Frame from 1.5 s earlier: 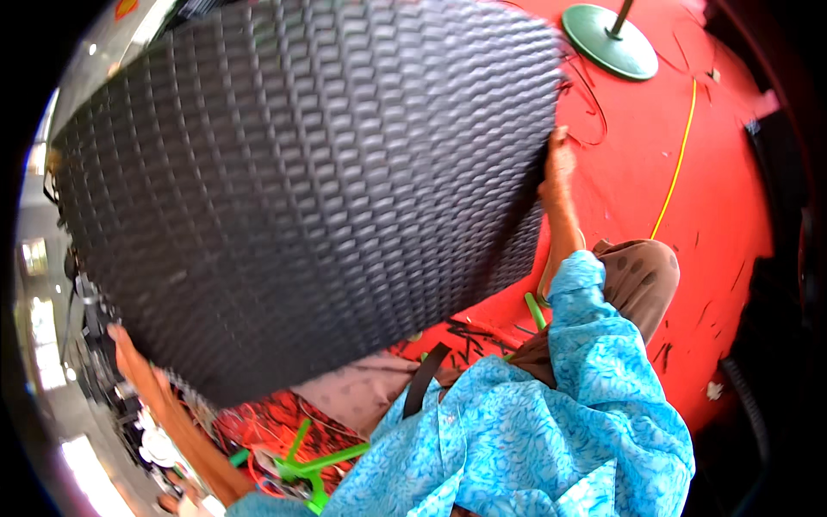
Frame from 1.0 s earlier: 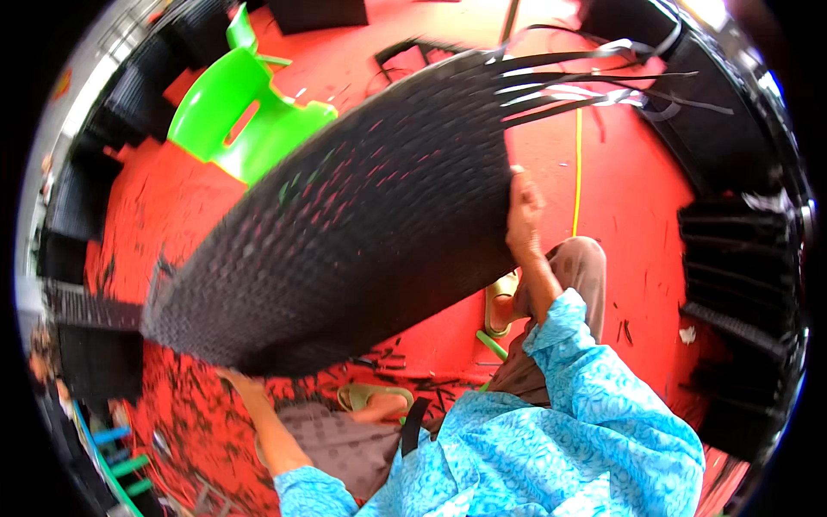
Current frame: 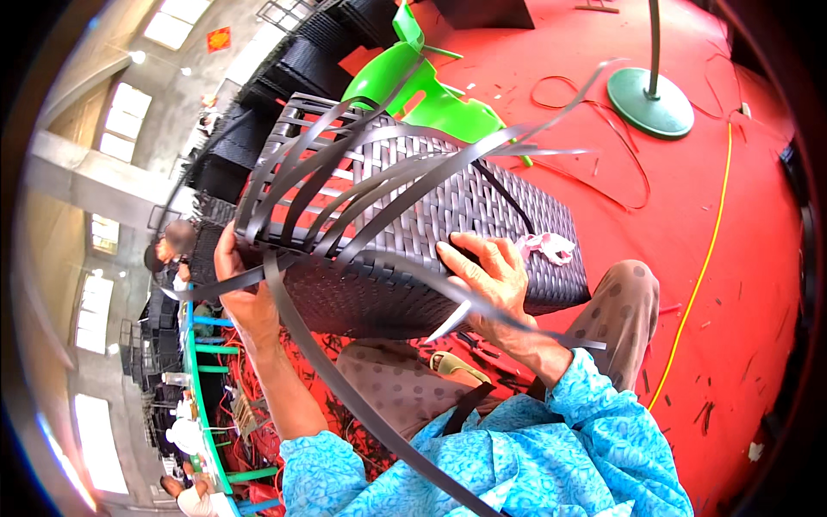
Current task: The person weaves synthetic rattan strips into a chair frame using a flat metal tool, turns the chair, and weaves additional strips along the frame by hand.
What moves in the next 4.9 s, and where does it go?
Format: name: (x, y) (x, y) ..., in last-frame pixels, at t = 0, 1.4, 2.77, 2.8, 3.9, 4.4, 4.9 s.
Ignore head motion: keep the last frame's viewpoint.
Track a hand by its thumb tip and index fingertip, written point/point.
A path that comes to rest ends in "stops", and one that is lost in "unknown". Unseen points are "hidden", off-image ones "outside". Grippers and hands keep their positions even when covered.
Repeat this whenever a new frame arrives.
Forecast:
black woven rattan chair frame: (401, 226) (440, 244) (320, 326) (336, 309) (384, 310) (291, 321) (337, 300)
left hand: (285, 257)/(239, 219) (427, 337)/(402, 315) (339, 417)/(353, 368) (388, 400)/(386, 355) (347, 338)/(357, 308) (274, 382)/(284, 373) (297, 406)/(311, 385)
right hand: (441, 278)/(443, 248) (506, 281)/(486, 280) (474, 376)/(495, 335) (487, 369)/(508, 334) (476, 379)/(489, 350) (404, 387)/(389, 374) (479, 394)/(483, 377)

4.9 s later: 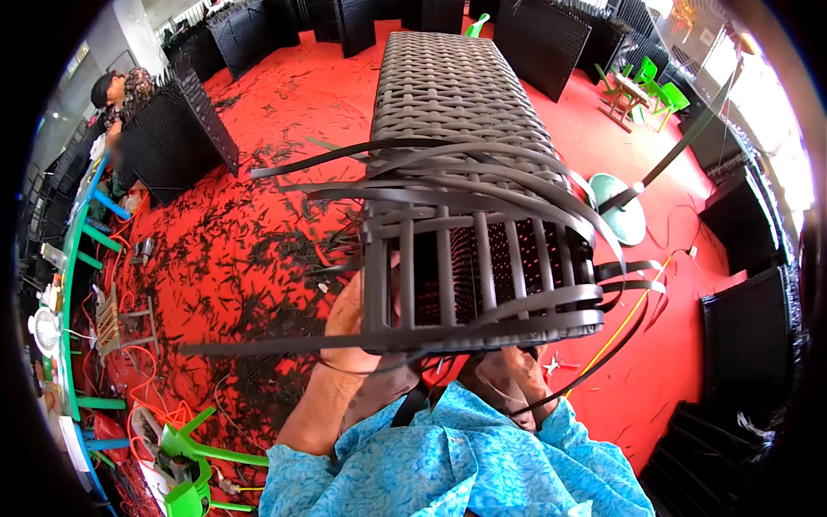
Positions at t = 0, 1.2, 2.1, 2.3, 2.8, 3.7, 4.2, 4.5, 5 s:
black woven rattan chair frame: (459, 187) (516, 219) (475, 195) (449, 193) (394, 186) (428, 190) (384, 195) (451, 198) (386, 206)
metal scissors with wrapped handles: hidden hidden hidden hidden (455, 399) (489, 391) (521, 341) (510, 339) (521, 327)
left hand: (359, 278)/(390, 257) (445, 318)/(474, 284) (341, 237)/(359, 225) (316, 271)/(325, 263) (280, 279)/(277, 276) (451, 396)/(493, 239) (356, 327)/(396, 271) (293, 327)/(312, 286) (229, 349)/(200, 331)
right hand: (496, 340)/(508, 322) (539, 348)/(553, 331) (527, 351)/(537, 335) (525, 342)/(530, 316) (454, 384)/(460, 330) (472, 378)/(471, 343) (501, 348)/(491, 340) (494, 355)/(478, 353) (507, 330)/(493, 324)

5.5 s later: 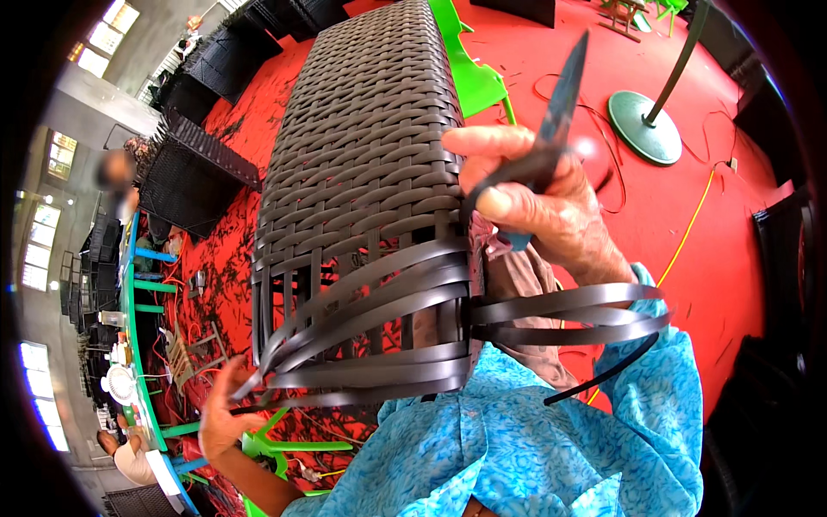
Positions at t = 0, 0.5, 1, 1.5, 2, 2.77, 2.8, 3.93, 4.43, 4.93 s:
black woven rattan chair frame: (362, 187) (400, 189) (405, 229) (383, 77) (373, 188) (379, 185) stops
metal scissors with wrapped handles: (549, 142) (421, 27) (286, 125) (283, 169) (493, 348) (612, 247) (617, 246) hidden hidden hidden
black synthetic rattan strip: (498, 178) (341, 112) (303, 41) (222, 256) (216, 274) (232, 307) (234, 305) (214, 306) stops
left hand: (265, 422)/(231, 359) (266, 216)/(238, 161) (399, 346)/(385, 301) (319, 230)/(334, 245) (278, 245)/(283, 283) (291, 271)/(286, 311) (291, 270)/(286, 310) (272, 270)/(286, 297) (268, 278)/(275, 306) (265, 283)/(274, 314)
right hand: (478, 207)/(445, 142) (346, 120)/(376, 108) (287, 213)/(310, 172) (308, 239)/(327, 212) (461, 346)/(434, 305) (603, 231)/(604, 226) (605, 229)/(609, 221) (488, 326)/(466, 285) (500, 311)/(486, 255) (495, 303)/(482, 248)

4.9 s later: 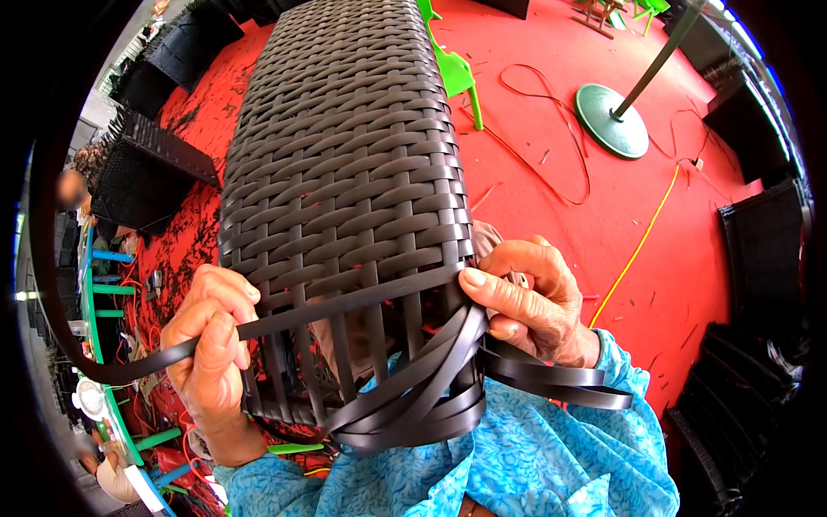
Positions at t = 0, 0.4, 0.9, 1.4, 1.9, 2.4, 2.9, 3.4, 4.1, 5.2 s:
black woven rattan chair frame: (349, 200) (304, 202) (306, 186) (311, 199) (298, 166) (318, 215) (321, 224) (344, 250) (293, 229) (297, 221)
black synthetic rattan strip: (174, 353) (185, 240) (520, 112) (520, 66) (560, 77) (505, 286) (466, 282) (467, 306) (343, 285) (334, 258)
left hand: (225, 326)/(237, 352) (79, 245)/(126, 270) (365, 316)/(354, 261) (365, 313)/(376, 287) (391, 296)/(417, 206) (425, 395)/(465, 352) (393, 323)/(383, 287) (415, 334)/(408, 301) (292, 288)/(292, 306) (324, 311)/(316, 299)
right hand: (476, 332)/(463, 276) (332, 151)/(319, 157) unknown

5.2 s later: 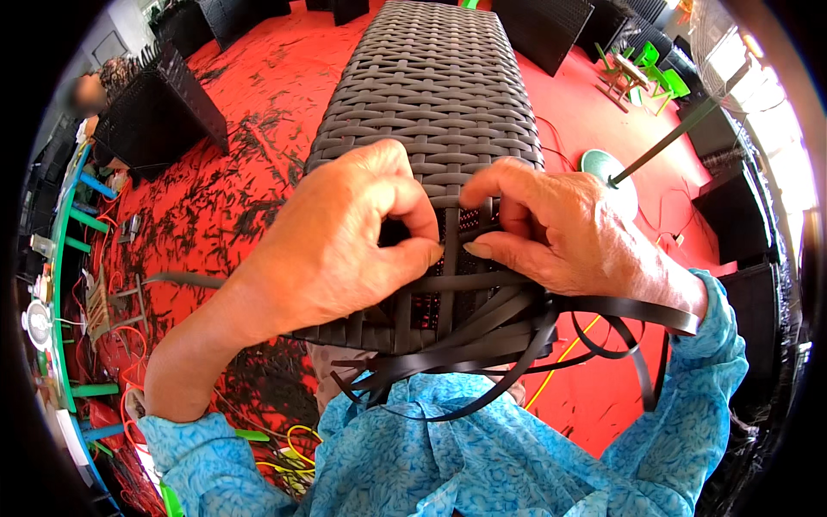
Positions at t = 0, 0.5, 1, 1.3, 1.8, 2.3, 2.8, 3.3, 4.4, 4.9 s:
black woven rattan chair frame: (426, 162) (404, 162) (399, 158) (388, 151) (363, 170) (322, 135) (320, 166) (325, 167) (322, 179) (321, 177)
black synthetic rattan strip: (446, 203) (397, 222) (387, 244) (389, 239) (316, 229) (293, 229) (327, 231) (341, 243) (345, 246) (363, 254)
left hand: (418, 248)/(416, 235) (362, 280)/(345, 250) (347, 263)/(361, 230) (333, 249)/(333, 245) (260, 226)/(272, 236) (249, 226)/(257, 233) (309, 277)/(293, 244) (311, 273)/(297, 239) (297, 272)/(288, 227) (295, 274)/(290, 235)
right hand: (484, 241)/(478, 212) (426, 243)/(439, 255) (407, 249)/(442, 250) (417, 241)/(404, 199) (425, 271)/(411, 254) (307, 191)/(320, 195) (326, 212)/(366, 244) (347, 230)/(376, 258) (365, 270)/(366, 247) (401, 259)/(381, 235)

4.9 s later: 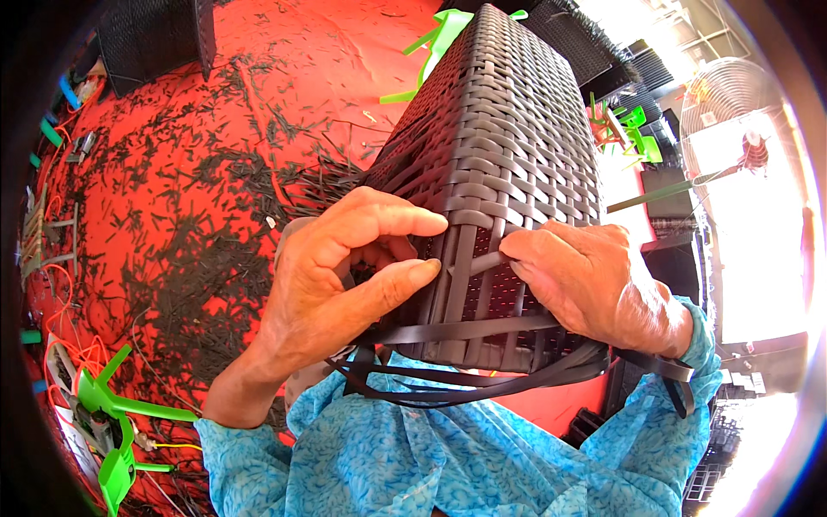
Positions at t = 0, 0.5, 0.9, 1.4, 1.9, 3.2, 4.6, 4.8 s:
black woven rattan chair frame: (485, 174) (475, 171) (445, 175) (425, 174) (438, 179) (409, 191) stops
black synthetic rattan strip: (487, 262) (437, 232) (437, 237) (422, 235) (403, 242) (441, 255) (460, 252) (453, 258)
left hand: (425, 270)/(434, 223) (433, 234)/(404, 248) (413, 204)/(385, 254) (390, 209)/(366, 251) (340, 227)/(327, 261) (417, 285)/(431, 271) (433, 284)/(455, 252) (439, 284)/(458, 251)
right hand: (527, 277)/(523, 253) (493, 257)/(490, 235) (512, 252)/(486, 185) (506, 384)/(470, 345) (524, 379)/(483, 364) (459, 251)/(463, 233) (491, 215)/(494, 205) (485, 224)/(488, 215)

